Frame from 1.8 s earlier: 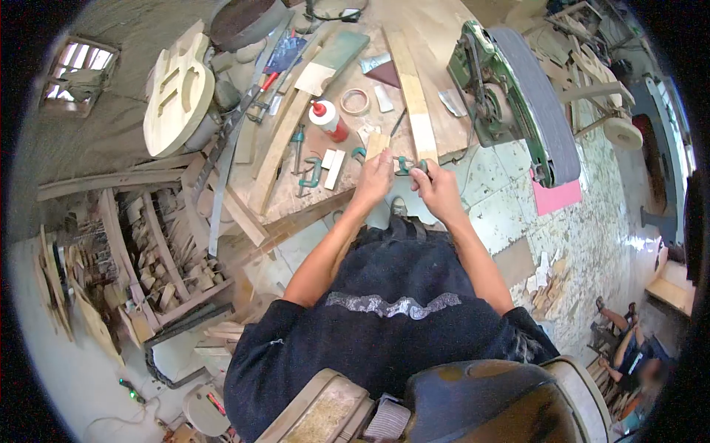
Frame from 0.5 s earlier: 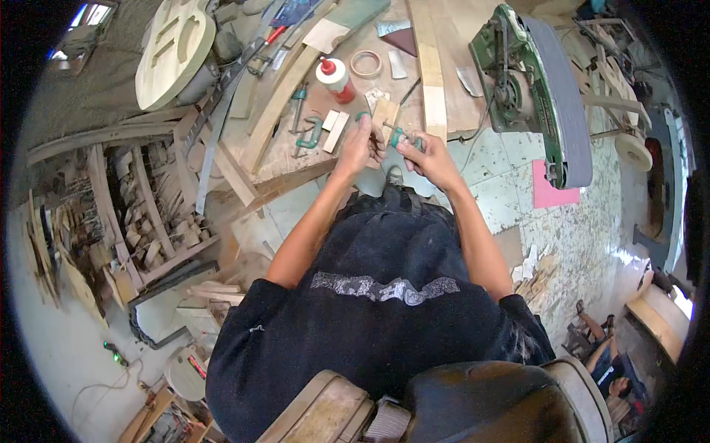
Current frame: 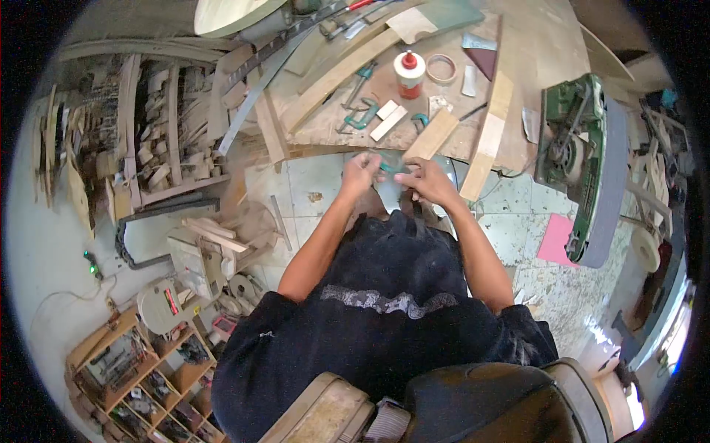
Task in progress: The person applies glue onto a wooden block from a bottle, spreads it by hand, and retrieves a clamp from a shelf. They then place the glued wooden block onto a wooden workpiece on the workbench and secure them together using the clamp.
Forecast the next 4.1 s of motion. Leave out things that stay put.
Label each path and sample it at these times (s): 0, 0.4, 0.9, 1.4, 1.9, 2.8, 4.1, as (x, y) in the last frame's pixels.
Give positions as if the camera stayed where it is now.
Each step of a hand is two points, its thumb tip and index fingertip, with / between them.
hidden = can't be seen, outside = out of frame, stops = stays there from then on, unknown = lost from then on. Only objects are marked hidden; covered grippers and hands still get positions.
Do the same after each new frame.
small teal C-clamp: (388, 168) (347, 109) (340, 104) (340, 104) (340, 104) (340, 104) hidden
bright teal C-clamp: (419, 121) (419, 121) (419, 121) (422, 128) (380, 136) (395, 168) (240, 313)
left hand: (378, 154)/(382, 158) (336, 110)/(342, 112) (390, 127)/(388, 121) (412, 127)/(417, 114) (376, 138)/(371, 136) (388, 171)/(390, 166) (230, 311)/(255, 317)
right hand: (398, 176)/(403, 168) (429, 170)/(430, 169) (413, 166)/(414, 170) (427, 175)/(432, 173) (428, 166)/(429, 166) (415, 178)/(415, 179) (241, 312)/(240, 307)

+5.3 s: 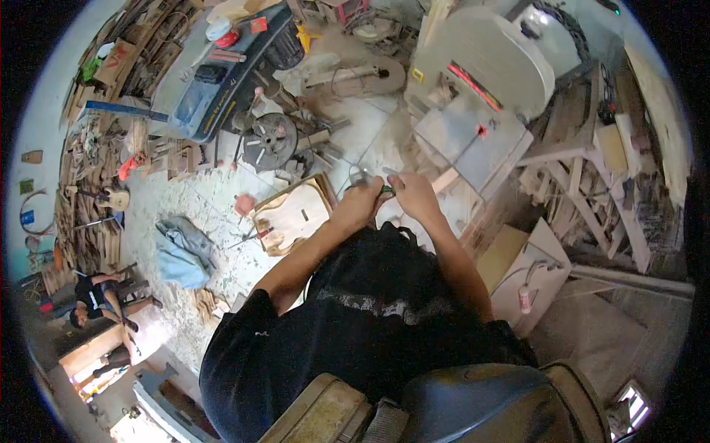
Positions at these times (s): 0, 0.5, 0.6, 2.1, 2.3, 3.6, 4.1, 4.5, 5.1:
bright teal C-clamp: (386, 190) (321, 99) (303, 89) outside outside outside outside outside outside
left hand: (386, 196)/(378, 188) (314, 93)/(319, 112) (294, 77)/(307, 104) outside outside outside outside outside outside
right hand: (391, 176)/(399, 185) (324, 93)/(330, 98) (309, 78)/(312, 83) outside outside outside outside outside outside

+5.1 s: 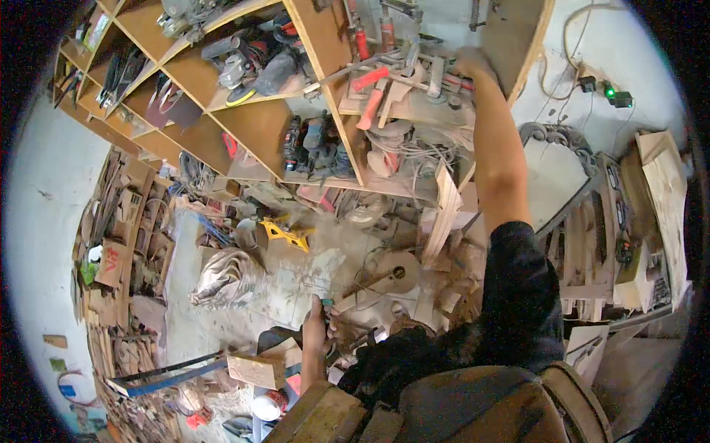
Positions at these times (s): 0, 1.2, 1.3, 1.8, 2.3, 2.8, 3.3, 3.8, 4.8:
bright teal C-clamp: (327, 302) (315, 365) (310, 390) outside outside outside outside outside outside
dusty green C-clamp: hidden (320, 219) (298, 289) outside outside outside outside outside outside
small dark green C-clamp: hidden (351, 232) (324, 293) outside outside outside outside outside outside
left hand: (312, 295)/(334, 313) (318, 361)/(317, 344) (316, 388)/(311, 368) outside outside outside outside outside outside
right hand: (454, 63)/(460, 58) (352, 232)/(328, 195) (328, 299)/(302, 267) outside outside outside outside outside outside

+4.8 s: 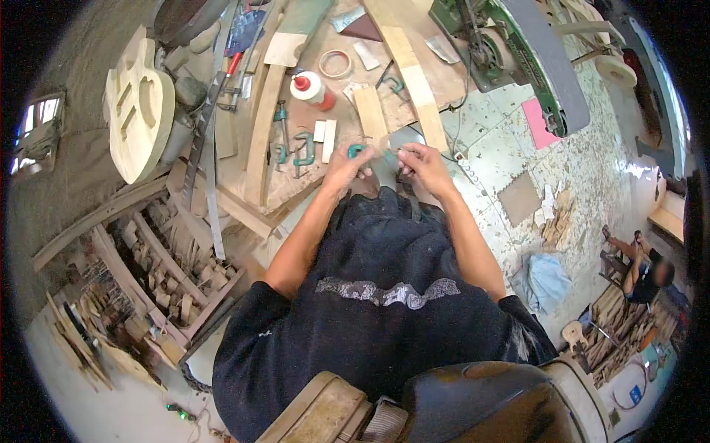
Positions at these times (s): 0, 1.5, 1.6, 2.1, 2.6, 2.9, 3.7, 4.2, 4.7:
bright teal C-clamp: (356, 151) (344, 129) stops
flat rectangular wooden block: (371, 113) (403, 139) (393, 136) (410, 146) (409, 144) (412, 143) stops
dusty green C-clamp: (388, 152) (462, 166) (463, 166) (466, 166) (462, 173) (463, 170) (440, 156) stops
left hand: (369, 147)/(367, 148) (406, 161)/(406, 155) (396, 154)/(398, 148) (413, 165)/(408, 160) (419, 165)/(409, 157) (421, 161)/(407, 149) (427, 142)/(421, 136) stops
right hand: (400, 154)/(395, 153) (473, 171)/(468, 173) (475, 172)/(470, 174) (478, 171)/(472, 173) (466, 180)/(467, 174) (465, 179)/(466, 171) (446, 161)/(446, 153) (441, 160)/(440, 152) (441, 161)/(440, 152)

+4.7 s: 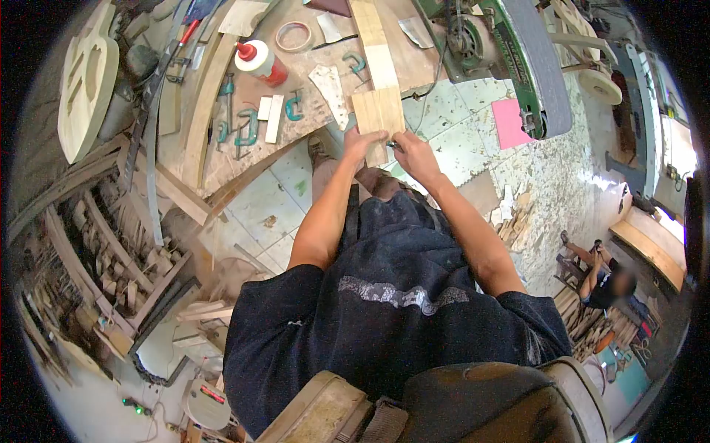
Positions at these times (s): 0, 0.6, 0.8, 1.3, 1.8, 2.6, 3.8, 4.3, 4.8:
flat rectangular wooden block: (369, 125) (369, 125) (371, 123) (372, 125) (370, 124) (371, 125) (374, 124) (379, 124) (397, 118)
dusty green C-clamp: (393, 144) (383, 146) (389, 144) (397, 143) (382, 137) (395, 145) (403, 142) (409, 143) (430, 124)
left hand: (386, 132)/(380, 124) (383, 134)/(381, 127) (384, 133)/(380, 124) (385, 132)/(380, 124) (381, 134)/(379, 125) (386, 132)/(379, 126) (390, 132)/(383, 125) (396, 130)/(389, 122) (418, 122)/(415, 117)
right hand: (397, 150)/(397, 141) (396, 150)/(383, 147) (392, 149)/(386, 142) (389, 147)/(399, 123) (383, 141)/(385, 132) (397, 146)/(399, 141) (399, 138)/(404, 134) (409, 129)/(417, 116) (438, 122)/(440, 105)

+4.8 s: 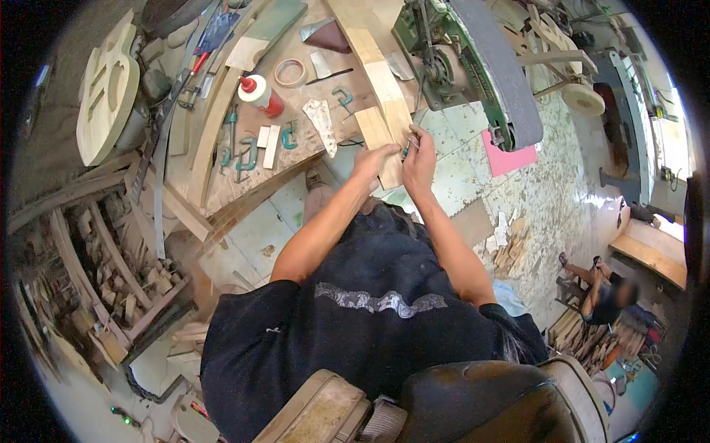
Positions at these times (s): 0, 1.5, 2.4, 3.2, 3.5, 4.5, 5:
flat rectangular wooden block: (378, 144) (385, 137) (384, 136) (387, 135) stops
dusty green C-clamp: (406, 147) (415, 141) (413, 150) (416, 149) stops
left hand: (396, 147)/(395, 143) (404, 140)/(404, 136) (401, 137)/(404, 136) (404, 135)/(406, 135) stops
right hand: (413, 145)/(414, 129) (415, 129)/(425, 116) (416, 136)/(408, 123) (410, 143)/(419, 136) (414, 142)/(420, 142) (421, 139)/(421, 132) (423, 142)/(427, 141)

